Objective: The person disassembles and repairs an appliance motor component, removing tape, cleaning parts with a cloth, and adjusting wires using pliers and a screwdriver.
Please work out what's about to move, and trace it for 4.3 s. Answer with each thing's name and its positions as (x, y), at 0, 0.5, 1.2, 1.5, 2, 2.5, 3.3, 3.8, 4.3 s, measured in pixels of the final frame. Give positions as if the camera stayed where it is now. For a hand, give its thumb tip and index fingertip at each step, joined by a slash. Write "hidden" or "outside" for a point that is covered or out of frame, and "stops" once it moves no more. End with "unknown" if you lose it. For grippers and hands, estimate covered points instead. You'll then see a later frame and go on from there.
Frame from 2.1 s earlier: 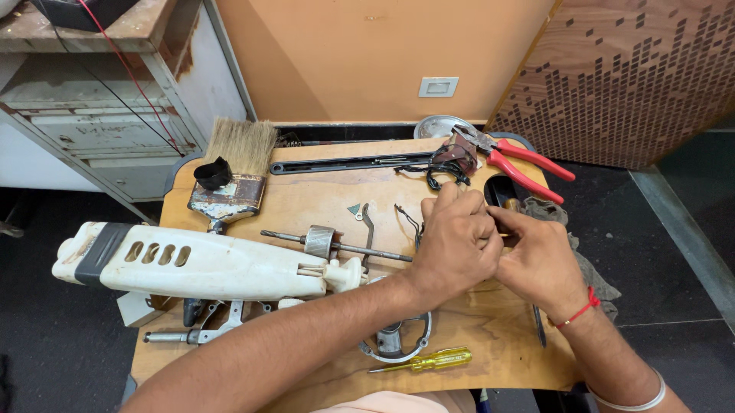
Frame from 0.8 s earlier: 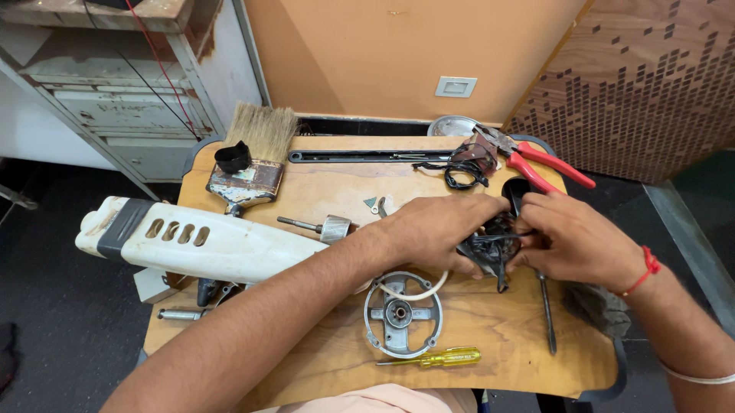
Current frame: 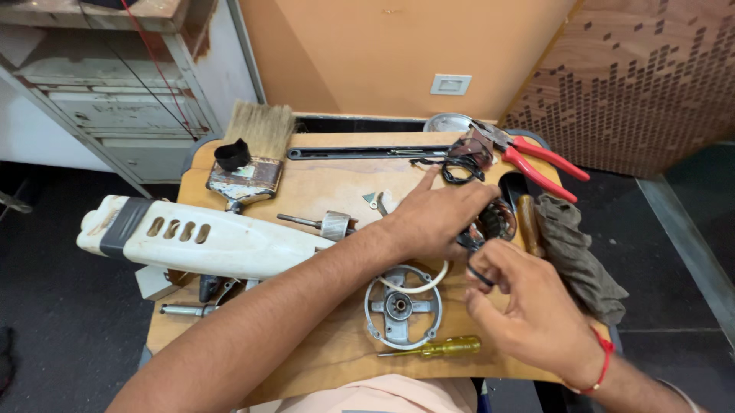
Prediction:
motor stator with copper windings: (491, 223) (490, 224) (492, 227) (496, 216) (485, 229) (484, 231) (483, 234) (482, 236) (489, 230)
long strip of black insulating tape: (475, 266) (500, 249) (489, 266) (473, 256) (503, 235) (470, 222) (474, 205) (474, 222) (483, 203)
left hand: (463, 257)/(493, 192) (477, 265)/(490, 190) (470, 262)/(490, 190) (472, 250)/(489, 185) (477, 270)/(488, 201) (476, 267)/(509, 213) (477, 278)/(476, 218) (482, 270)/(485, 202) (481, 269)/(486, 174)
right hand: (472, 296)/(481, 280) (531, 255)/(528, 254) (496, 295)/(495, 290) (490, 268)/(474, 243) (535, 239)/(521, 202) (504, 215)/(483, 167) (485, 232)/(477, 189) (466, 209)/(471, 197) (491, 167)/(504, 180)

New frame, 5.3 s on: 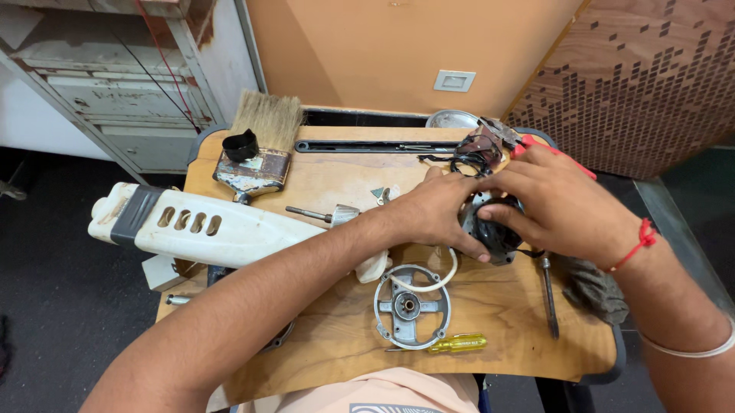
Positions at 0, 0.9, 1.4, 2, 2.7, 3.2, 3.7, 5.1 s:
motor stator with copper windings: (491, 229) (489, 227) (492, 228) (494, 226) (499, 225) (501, 225) (507, 226) (527, 221)
long strip of black insulating tape: (496, 218) (495, 214) (499, 191) (552, 182) (591, 204) (519, 209) (518, 213) (646, 86)
left hand: (479, 263)/(485, 197) (479, 264)/(485, 195) (479, 265)/(485, 193) (480, 267)/(483, 190) (484, 267)/(480, 190) (484, 267)/(480, 190) (493, 268)/(517, 191) (506, 267)/(510, 165)
right hand: (483, 217)/(489, 191) (485, 197)/(501, 191) (506, 163)/(520, 157) (596, 133)/(619, 145) (657, 177)/(647, 208) (537, 230)/(527, 191) (536, 222)/(540, 216) outside/(717, 114)

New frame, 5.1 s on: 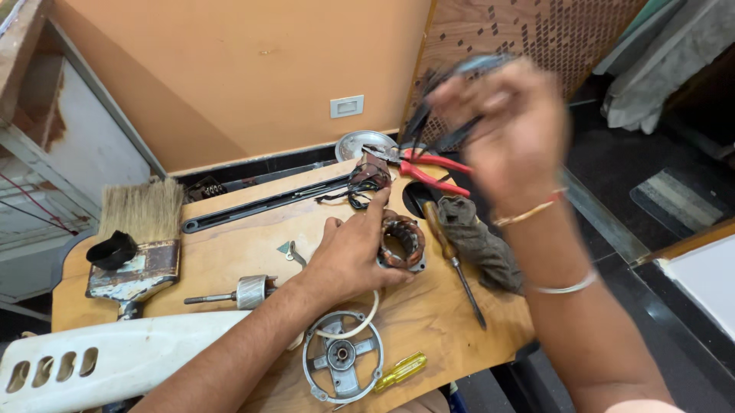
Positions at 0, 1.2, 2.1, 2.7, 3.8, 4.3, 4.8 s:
motor stator with copper windings: (399, 243) (361, 259) stops
long strip of black insulating tape: (450, 98) (402, 203) (285, 196) (292, 207) hidden hidden hidden
tangled bundle of black tape: (363, 190) (363, 190) (363, 190) (363, 190) (363, 190) (369, 194) (332, 157)
left hand: (409, 284)/(384, 186) (434, 276)/(406, 164) (304, 172)/(310, 177) (269, 133)/(283, 186) (374, 116)/(381, 95) (350, 210)/(354, 196) (336, 146)/(346, 157)
right hand: (512, 82)/(508, 109) (419, 199)/(423, 188) (413, 214)/(424, 216) (419, 211)/(428, 218) stops

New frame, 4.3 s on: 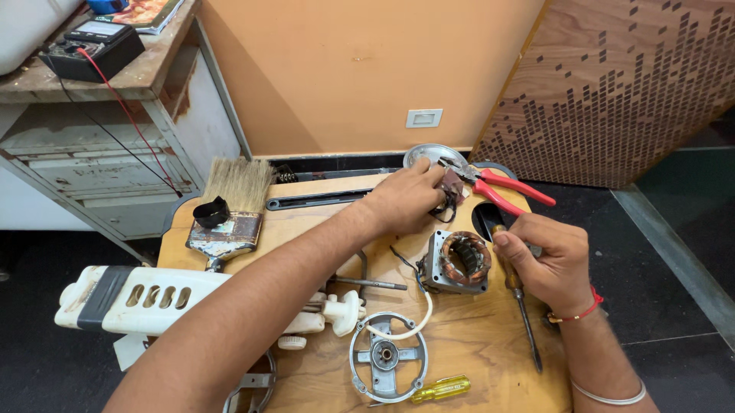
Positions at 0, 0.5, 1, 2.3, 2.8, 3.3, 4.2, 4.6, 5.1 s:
tangled bundle of black tape: (443, 206) (417, 165) (363, 156) hidden outside (93, 26) (177, 8) (234, 109) (268, 102)
left hand: (423, 218)/(428, 205) (426, 156)/(432, 167) (348, 99)/(382, 141) (470, 257)/(460, 233) (131, 49)/outside (93, 38)/(93, 2) (175, 80)/(232, 35) (137, 55)/(111, 3) (271, 100)/(268, 82)

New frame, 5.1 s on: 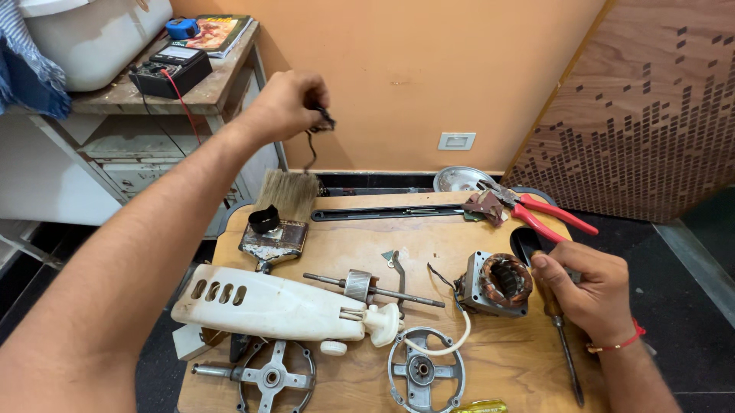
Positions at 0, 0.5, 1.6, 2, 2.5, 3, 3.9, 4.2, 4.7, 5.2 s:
motor stator with copper windings: (497, 283) (497, 283) (501, 286) (478, 287) hidden hidden hidden (495, 300) stops
tangled bundle of black tape: (320, 120) (381, 152) hidden hidden hidden hidden hidden hidden hidden hidden
dark grey cleaning cloth: hidden hidden (611, 333) (522, 293) (468, 279) (548, 277) (592, 281) (550, 252) (555, 284) (587, 247)
left hand: (323, 118)/(322, 102) (346, 105)/(344, 20) (484, 323)/(477, 260) (482, 325)/(473, 267) (468, 322)/(467, 262) (565, 309)/(538, 255) (574, 342)/(595, 300) (545, 264)/(544, 186) (542, 309)/(557, 212) (572, 278)/(554, 212)
right hand: (538, 255)/(545, 273) (539, 255)/(545, 273) (576, 294)/(584, 268) (529, 286)/(530, 268) (477, 271)/(479, 259) (602, 225)/(558, 212) (652, 214)/(570, 228) (598, 233)/(548, 214) (576, 244)/(546, 251) (587, 255)/(584, 241)

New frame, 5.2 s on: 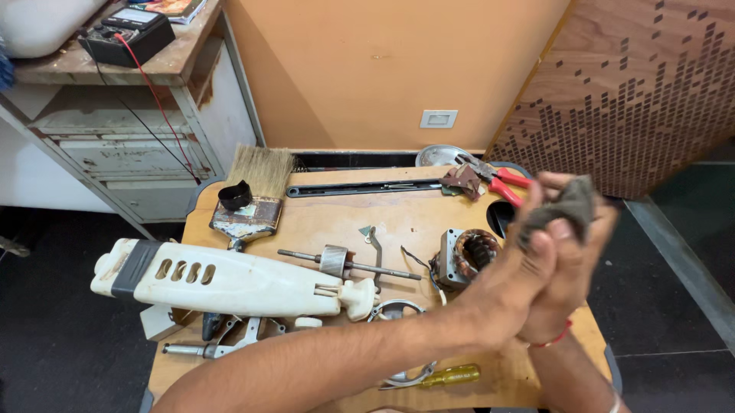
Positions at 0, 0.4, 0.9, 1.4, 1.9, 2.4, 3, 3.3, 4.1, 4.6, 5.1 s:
motor stator with copper windings: (469, 257) (469, 257) (469, 257) (469, 257) (469, 257) (463, 247) (477, 246) stops
dark grey cleaning cloth: (559, 211) (535, 242) (545, 204) (358, 220) (348, 210) stops
left hand: (545, 239)/(529, 180) (532, 213)/(509, 131) (509, 224)/(558, 209) (344, 212)/(338, 189) (428, 296)/(421, 242) (430, 335)/(427, 297) (443, 311)/(434, 284) (442, 300)/(436, 270) (432, 280)/(431, 274) (420, 292)/(436, 262) (429, 277)/(432, 258)
right hand: (559, 221)/(557, 209) (553, 249)/(520, 184) (585, 192)/(542, 168) (539, 241)/(557, 236) (474, 309)/(472, 210) (463, 277)/(468, 221) (493, 217)/(487, 227) (500, 216)/(496, 229) (505, 226)/(511, 223) (463, 310)/(469, 298) (451, 282)/(454, 270)

